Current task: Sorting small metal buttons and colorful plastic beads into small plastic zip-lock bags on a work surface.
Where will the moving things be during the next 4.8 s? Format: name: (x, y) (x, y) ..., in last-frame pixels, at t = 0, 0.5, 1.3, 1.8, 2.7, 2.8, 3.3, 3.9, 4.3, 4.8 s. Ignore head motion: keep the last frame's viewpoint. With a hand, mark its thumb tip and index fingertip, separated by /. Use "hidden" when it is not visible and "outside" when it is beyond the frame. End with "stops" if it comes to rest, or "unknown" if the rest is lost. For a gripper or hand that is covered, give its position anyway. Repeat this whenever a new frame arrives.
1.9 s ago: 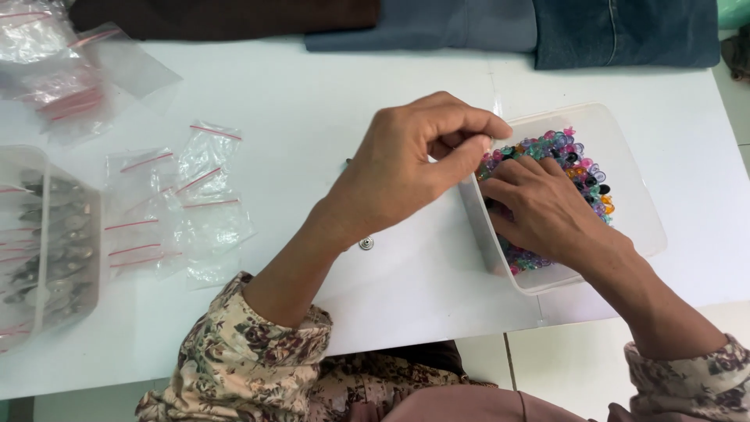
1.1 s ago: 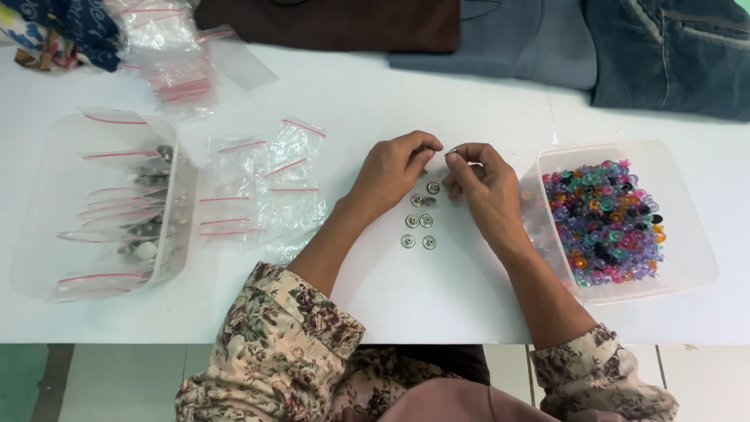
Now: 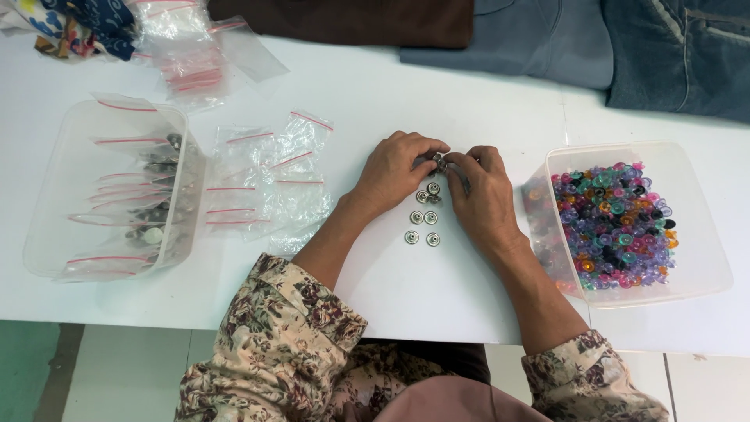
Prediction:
small clear zip-lock bag with red stripe: (305, 136) (305, 136) (332, 134) (426, 136) (407, 155) (407, 155) (401, 145) (401, 149) stops
silver metal button: (444, 166) hidden hidden (433, 167) (433, 158) (433, 157) (433, 154) (440, 142) (423, 152) (421, 156)
silver metal button: (437, 158) hidden hidden (426, 158) (419, 139) (418, 139) (408, 132) (406, 135) hidden hidden
left hand: (434, 166)/(443, 151) (397, 147)/(406, 130) (320, 131)/(301, 103) (425, 138)/(419, 132) (424, 190)/(426, 134) (422, 185)/(424, 133) (416, 174)/(415, 124) (417, 177)/(414, 127) (417, 179)/(413, 128) (417, 183)/(415, 133)
right hand: (454, 172)/(450, 159) (431, 157)/(426, 145) (345, 129)/(347, 122) (432, 141)/(441, 120) (424, 174)/(424, 174) (428, 171)/(422, 167) (435, 160)/(440, 147) (445, 148)/(444, 144) (435, 149)/(428, 140) (435, 153)/(423, 142)

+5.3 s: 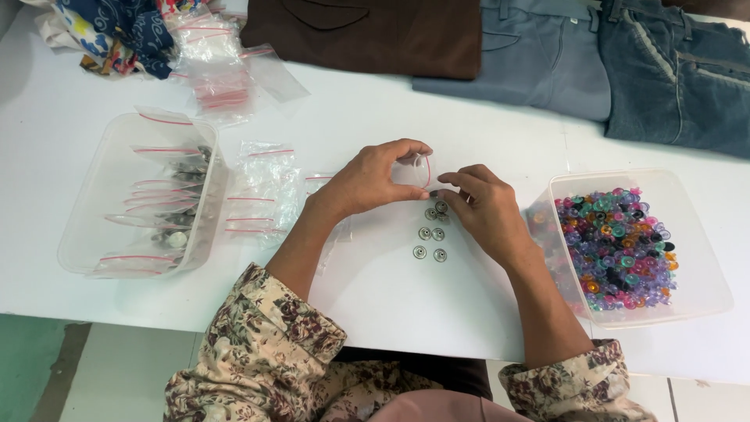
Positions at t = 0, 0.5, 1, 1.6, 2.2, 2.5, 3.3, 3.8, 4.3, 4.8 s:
silver metal button: (424, 233) (424, 233) (424, 233) (424, 233) (424, 233) (424, 233) (424, 233) (418, 235) (444, 185) hidden
silver metal button: (438, 233) (438, 233) (438, 233) (438, 233) (438, 233) (438, 233) (438, 233) (444, 209) (451, 185) hidden
silver metal button: (430, 213) (430, 213) (430, 213) (430, 213) (428, 206) (452, 175) hidden hidden hidden hidden
silver metal button: (443, 218) (443, 218) (443, 218) (443, 218) (453, 190) (457, 176) hidden hidden hidden hidden
silver metal button: (441, 207) (440, 208) (446, 179) hidden hidden hidden hidden hidden hidden hidden
silver metal button: (435, 195) (427, 198) (439, 175) hidden hidden hidden hidden hidden hidden hidden
right hand: (446, 194)/(443, 178) (437, 197)/(433, 194) (449, 181)/(444, 171) (450, 174)/(447, 162) (435, 210)/(431, 203) (454, 179)/(454, 172) (447, 187)/(441, 182) (426, 240)/(420, 230) (450, 190)/(452, 183) (448, 182)/(445, 175)

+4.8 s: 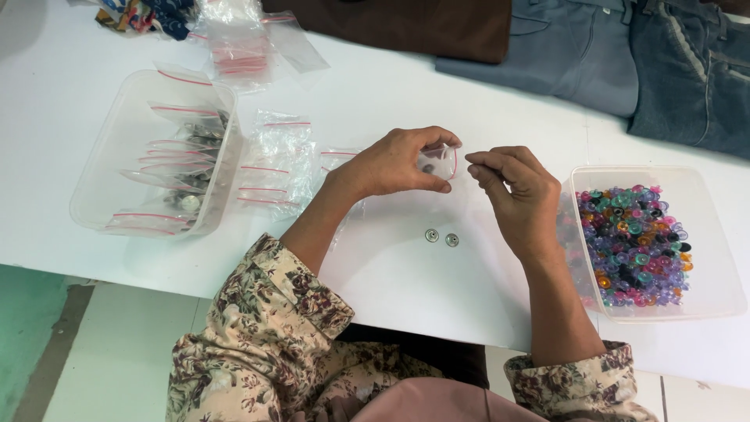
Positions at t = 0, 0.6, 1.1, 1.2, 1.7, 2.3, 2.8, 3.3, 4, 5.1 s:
small clear zip-lock bag with red stripe: (437, 163) (427, 144) (428, 148) (431, 152) (446, 175) (447, 159) (462, 165) (485, 148) (495, 149) (485, 150)
silver metal button: (431, 236) (431, 236) (446, 212) (449, 208) hidden hidden hidden hidden hidden hidden
left hand: (443, 194)/(451, 146) (436, 175)/(438, 128) (438, 179)/(440, 132) (438, 183)/(442, 136) (448, 207)/(459, 159) (459, 157)/(478, 145) (465, 153)/(483, 154) (465, 177)/(463, 159) (470, 182)/(474, 154) (464, 167)/(459, 161)
right hand: (475, 165)/(473, 157) (451, 251)/(437, 217) (441, 227)/(433, 220) (457, 211)/(450, 201) (477, 182)/(476, 167) (488, 166)/(493, 148) (459, 182)/(466, 181) (459, 179)/(470, 166) (476, 164)/(480, 158) (471, 167)/(474, 172)

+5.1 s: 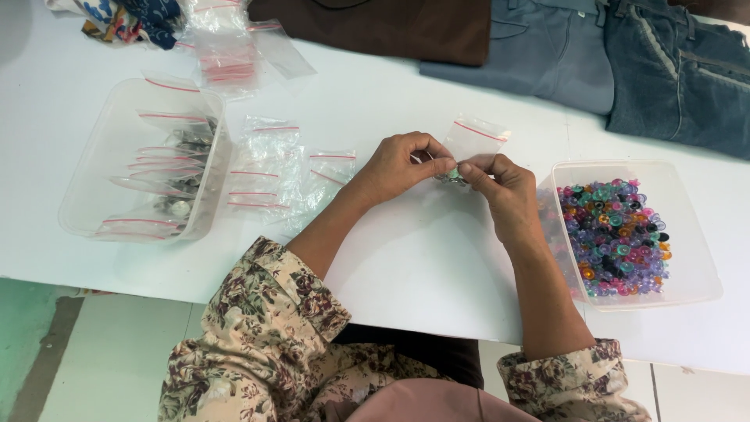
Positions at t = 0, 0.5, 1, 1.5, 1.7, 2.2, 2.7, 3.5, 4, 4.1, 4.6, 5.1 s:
small clear zip-lock bag with red stripe: (471, 150) (473, 157) (460, 165) (458, 158) (456, 159) (456, 167) (447, 170) (441, 168) (378, 153) (347, 130) (218, 132) hidden
left hand: (451, 167)/(446, 162) (454, 178)/(450, 170) (457, 172)/(448, 172) (453, 169)/(446, 168) (454, 164)/(449, 160) (457, 163)/(456, 144) (456, 162)/(457, 159) (430, 175)/(424, 168) (212, 152)/(213, 121) (199, 149)/(204, 121) (198, 162)/(204, 150) (218, 160)/(220, 129)
right hand: (458, 166)/(462, 171) (458, 165)/(464, 165) (462, 164)/(467, 162) (465, 163)/(473, 160) (466, 165)/(474, 163) (460, 169)/(469, 167) (464, 166)/(471, 161) (446, 177)/(448, 175) (392, 162)/(389, 159) (355, 138)/(359, 136) (227, 122)/(229, 115) (351, 100)/(349, 89)

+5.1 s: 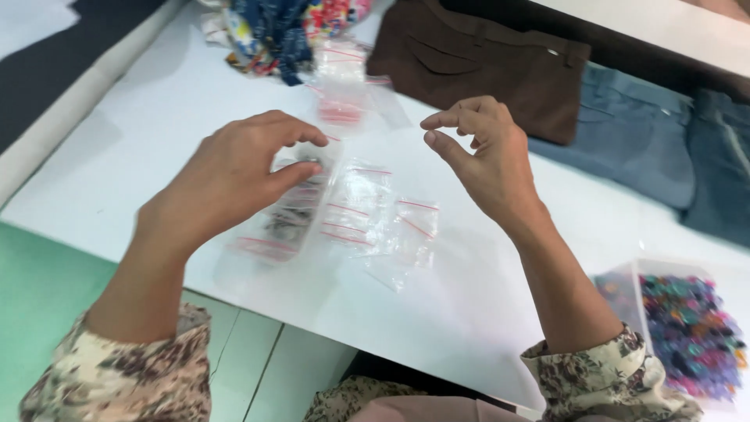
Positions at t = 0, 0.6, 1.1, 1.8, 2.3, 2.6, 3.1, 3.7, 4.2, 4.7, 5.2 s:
left hand: (311, 172)/(317, 147) (606, 261)/(616, 259) (613, 276)/(614, 274) (622, 268)/(630, 265) (621, 257)/(635, 255) (645, 250)/(653, 246) (649, 247)/(661, 249) (648, 245)/(657, 245) (675, 264)/(692, 244) (665, 244)/(698, 229) (671, 246)/(694, 241)
right hand: (428, 140)/(428, 130) outside (663, 299)/(657, 263) (691, 303)/(653, 264) (635, 307)/(622, 300) (626, 299)/(621, 298) (653, 275)/(652, 270) (646, 279)/(642, 273) (685, 259)/(685, 262) (656, 286)/(656, 280) (630, 305)/(631, 306)

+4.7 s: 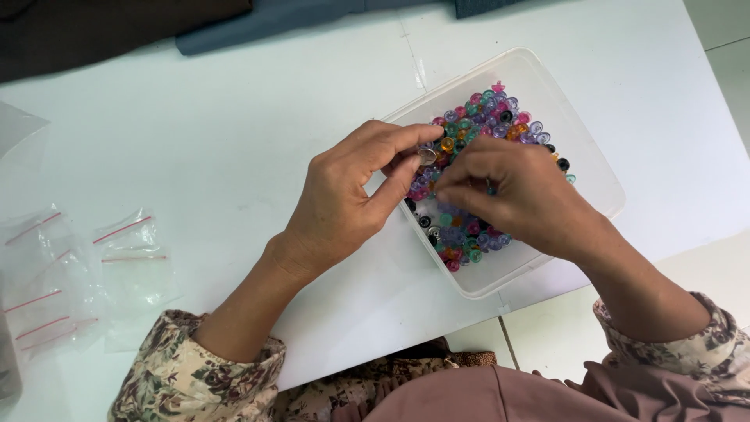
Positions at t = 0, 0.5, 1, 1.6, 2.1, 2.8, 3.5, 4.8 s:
bronze-faced metal button: (428, 156) (429, 168) (307, 207) (240, 235) (246, 229) (257, 218) stops
silver metal button: (435, 232) (416, 236) (398, 241) (256, 237) (264, 226) (276, 210) stops
left hand: (413, 170)/(437, 133) (414, 179)/(434, 160) (298, 218)/(309, 198) (235, 244)/(242, 225) (292, 239)/(303, 221) (455, 169)/(469, 160) (474, 182)/(475, 160) (459, 180)/(475, 156)
right hand: (450, 201)/(448, 193) (439, 230)/(442, 229) (415, 249)/(410, 237) (272, 233)/(269, 226) (351, 284)/(337, 273) (475, 183)/(482, 187) (490, 169)/(488, 166) (478, 209)/(481, 192)

